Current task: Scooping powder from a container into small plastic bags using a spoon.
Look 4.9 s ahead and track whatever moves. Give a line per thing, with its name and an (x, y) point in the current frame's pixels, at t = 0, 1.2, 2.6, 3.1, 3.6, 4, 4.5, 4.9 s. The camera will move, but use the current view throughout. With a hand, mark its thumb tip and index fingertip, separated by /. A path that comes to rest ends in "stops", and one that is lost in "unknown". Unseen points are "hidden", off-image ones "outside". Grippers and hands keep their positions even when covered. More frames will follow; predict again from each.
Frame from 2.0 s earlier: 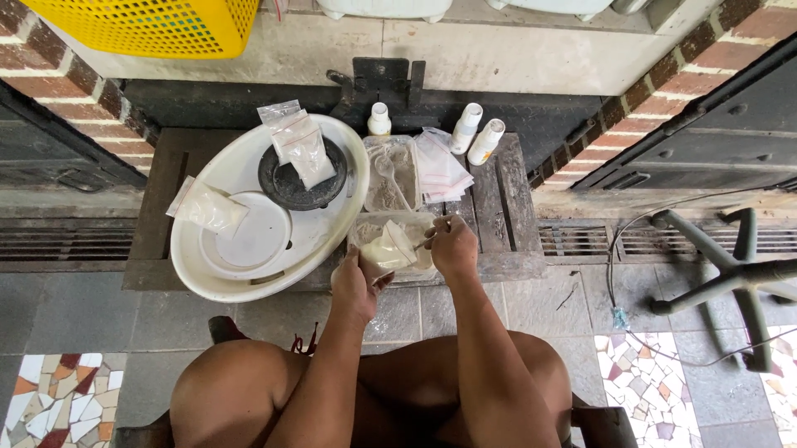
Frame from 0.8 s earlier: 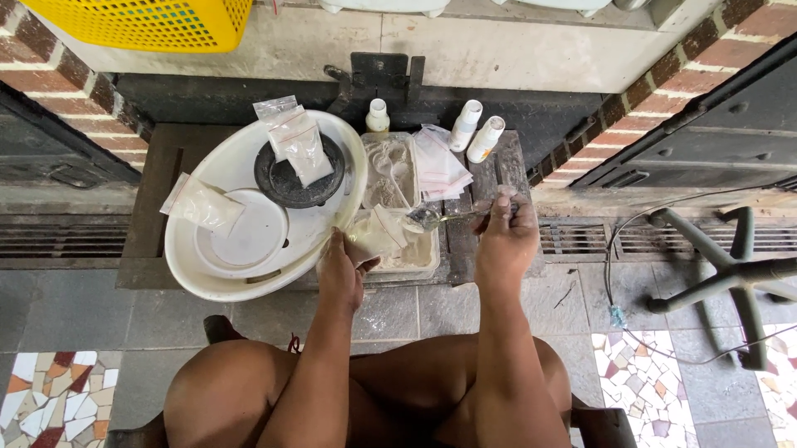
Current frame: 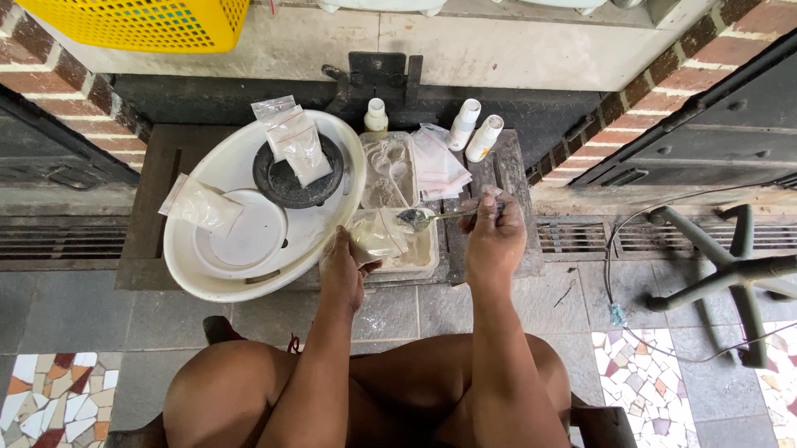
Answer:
metal spoon: (446, 215) (426, 217) (415, 220) (413, 231) (415, 234) (418, 231) stops
right hand: (491, 199)/(481, 194) (454, 211)/(446, 206) (440, 210)/(433, 209) (430, 216)/(423, 217) (425, 220)/(419, 222) (437, 214)/(428, 213) (445, 212)/(437, 210) (450, 211)/(442, 208)

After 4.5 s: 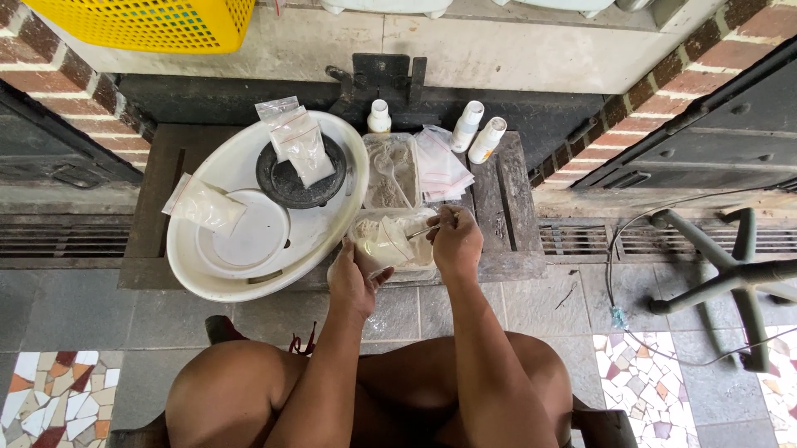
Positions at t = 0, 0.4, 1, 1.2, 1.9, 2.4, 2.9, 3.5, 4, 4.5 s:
metal spoon: (421, 233) (426, 231) (444, 221) (452, 219) (454, 218) (446, 219) (426, 213) stops
left hand: (347, 244)/(359, 242) (346, 244)/(359, 243) (334, 237)/(345, 234) (333, 239)/(342, 234) (341, 234)/(352, 235) (345, 235)/(356, 235) (348, 229)/(364, 228) (347, 223)/(368, 225) (350, 223)/(374, 223) (350, 220)/(376, 222)
right hand: (448, 212)/(440, 211) (453, 212)/(445, 208) (484, 205)/(473, 202) (499, 203)/(491, 198) (495, 205)/(487, 201) (486, 201)/(478, 198) (451, 207)/(447, 202) (462, 208)/(452, 208) (460, 213)/(454, 209) (463, 218)/(457, 210)

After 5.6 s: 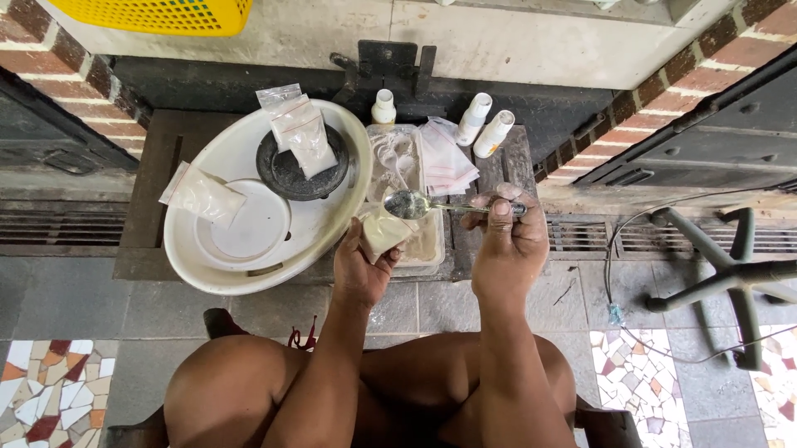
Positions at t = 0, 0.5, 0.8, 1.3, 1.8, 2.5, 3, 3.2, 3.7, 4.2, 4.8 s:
metal spoon: (451, 207) (448, 219) (450, 217) (473, 213) (422, 228) (415, 234) (431, 225) (445, 219) (464, 214) (478, 211) (443, 215)
right hand: (504, 202)/(500, 191) (502, 201)/(501, 189) (503, 199)/(500, 188) (520, 195)/(510, 184) (437, 213)/(428, 211) (432, 214)/(425, 216) (465, 202)/(453, 202) (482, 201)/(473, 194) (508, 201)/(502, 195) (534, 197)/(526, 190) (488, 209)/(481, 197)

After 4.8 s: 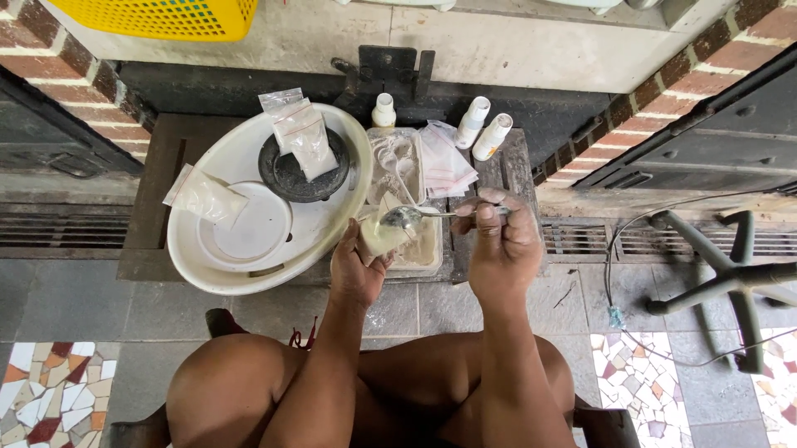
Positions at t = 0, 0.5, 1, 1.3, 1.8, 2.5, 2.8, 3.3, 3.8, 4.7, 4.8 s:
small zip bag of powder: (384, 229) (383, 229) (393, 229) (389, 221) (383, 207) (390, 207) (397, 205) (396, 210) (392, 209) (384, 207) (385, 209)
metal spoon: (443, 214) (445, 211) (437, 207) (451, 197) (431, 202) hidden hidden hidden (424, 214) (462, 211) (480, 201)
left hand: (351, 219)/(369, 225) (355, 217)/(368, 219) (361, 212)/(375, 220) (358, 203)/(376, 207) (350, 194)/(370, 195) (362, 198)/(376, 197) (366, 199)/(374, 206) (369, 208)/(377, 209) (360, 197)/(369, 204) (354, 186)/(364, 196) (357, 189)/(365, 199)
right hand: (488, 208)/(481, 196) (489, 203)/(484, 195) (479, 201)/(471, 197) (496, 195)/(486, 187) (453, 187)/(450, 184) (413, 203)/(415, 200) (411, 203)/(412, 198) (415, 203)/(418, 195) (439, 201)/(439, 195) (499, 189)/(498, 187) (517, 186)/(519, 180)

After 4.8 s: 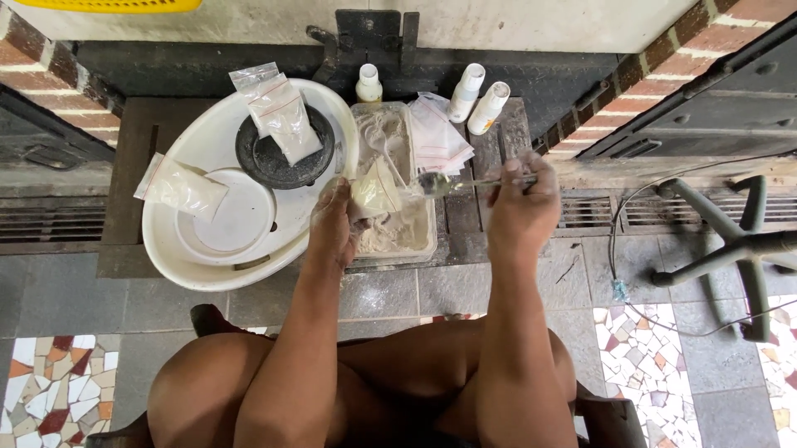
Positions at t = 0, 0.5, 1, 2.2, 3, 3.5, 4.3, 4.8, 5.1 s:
small zip bag of powder: (375, 192) (382, 198) (385, 200) (381, 209) (380, 209) (374, 205) (388, 205) (386, 201) (386, 199)
metal spoon: (474, 182) (464, 179) (444, 186) (429, 202) (425, 202) (468, 192) (420, 189) (427, 200) (421, 206)
left hand: (344, 172)/(353, 182) (352, 180)/(360, 194) (354, 184)/(361, 199) (350, 196)/(362, 195) (351, 196)/(359, 191) (339, 189)/(352, 192) (352, 185)/(367, 193) (354, 198)/(362, 194) (351, 200)/(361, 196)
right hand: (515, 164)/(517, 157) (503, 161)/(509, 153) (471, 166)/(473, 153) (448, 192)/(441, 187) (456, 187)/(457, 180) (509, 174)/(512, 168) (434, 193)/(439, 180) (453, 185)/(447, 188) (439, 193)/(451, 189)

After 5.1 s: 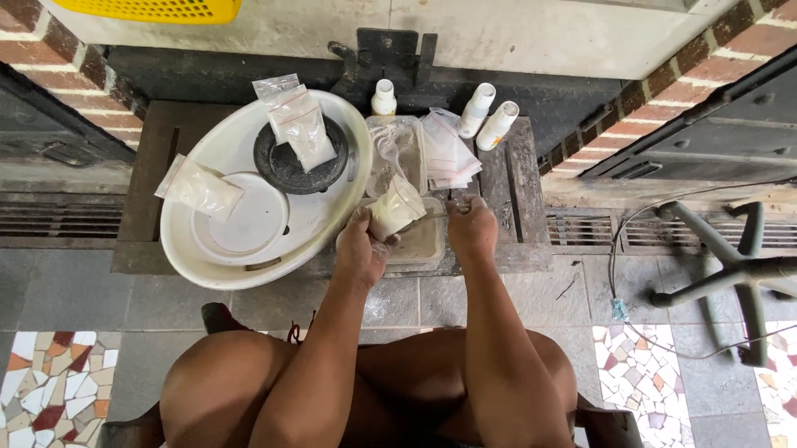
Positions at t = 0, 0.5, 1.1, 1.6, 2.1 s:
small zip bag of powder: (396, 208) (394, 212) (396, 221) (398, 223) (252, 178)
metal spoon: (430, 217) hidden hidden hidden (405, 222)
left hand: (363, 208)/(372, 204) (364, 209)/(374, 202) (379, 220)/(374, 205) (388, 211)/(387, 202) (240, 169)/(231, 181)
right hand: (448, 205)/(460, 202) (408, 216)/(411, 208) (414, 220)/(410, 219) (402, 208)/(396, 204) (407, 205)/(417, 179)

